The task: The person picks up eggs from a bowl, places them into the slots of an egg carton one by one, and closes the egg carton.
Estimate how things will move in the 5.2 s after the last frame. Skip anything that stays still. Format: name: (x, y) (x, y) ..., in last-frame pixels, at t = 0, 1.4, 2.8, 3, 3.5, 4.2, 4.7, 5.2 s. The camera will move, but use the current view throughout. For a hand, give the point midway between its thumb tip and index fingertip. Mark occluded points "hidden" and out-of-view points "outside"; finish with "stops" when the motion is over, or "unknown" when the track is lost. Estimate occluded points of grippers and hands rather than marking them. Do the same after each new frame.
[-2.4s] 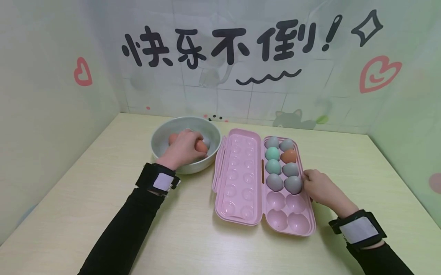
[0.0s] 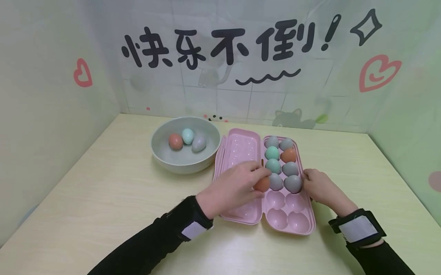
brown egg: (262, 183) (275, 196) hidden hidden (276, 199) stops
left hand: (262, 184) (270, 200) (274, 196) (274, 196) (272, 175) (250, 151) (191, 122) (188, 129)

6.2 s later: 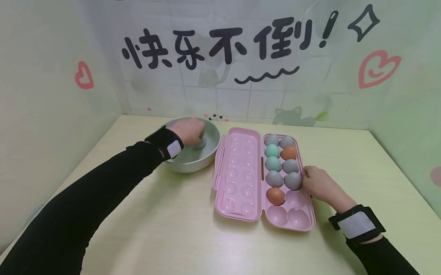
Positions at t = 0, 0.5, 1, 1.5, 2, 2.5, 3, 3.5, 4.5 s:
gray egg: (200, 142) (205, 133) (211, 123) (218, 113) (250, 133) (251, 140) (254, 141) (270, 162) (291, 187)
left hand: (195, 138) (199, 138) (198, 137) (216, 119) (248, 133) (249, 140) (253, 141) (267, 162) (278, 190)

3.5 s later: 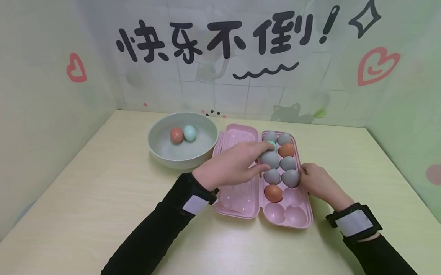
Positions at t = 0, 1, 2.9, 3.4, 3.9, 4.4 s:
gray egg: (269, 160) (291, 185) hidden hidden hidden hidden
left hand: (266, 159) (277, 188) (292, 187) (290, 193) (294, 196) (292, 197)

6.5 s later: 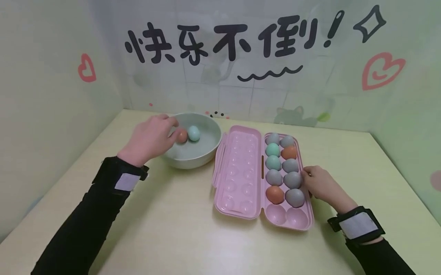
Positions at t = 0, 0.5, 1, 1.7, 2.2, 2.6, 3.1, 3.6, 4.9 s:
reddish-brown egg: (181, 135) (181, 135) (181, 135) hidden hidden hidden hidden hidden (189, 114)
left hand: (178, 130) (175, 124) (177, 133) (184, 135) (180, 137) (181, 137) (180, 136) (178, 137) (189, 119)

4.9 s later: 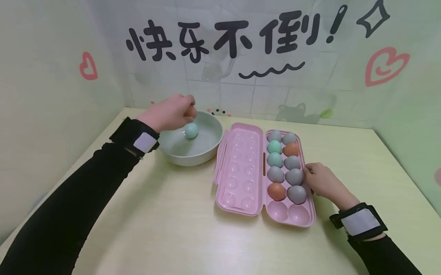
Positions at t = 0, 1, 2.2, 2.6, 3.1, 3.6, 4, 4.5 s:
reddish-brown egg: (190, 112) (198, 112) (253, 146) (266, 167) (273, 180) (277, 191) (281, 197) (282, 203)
left hand: (190, 117) (199, 111) (252, 146) (263, 169) (266, 188) (270, 196) (272, 201) (276, 207)

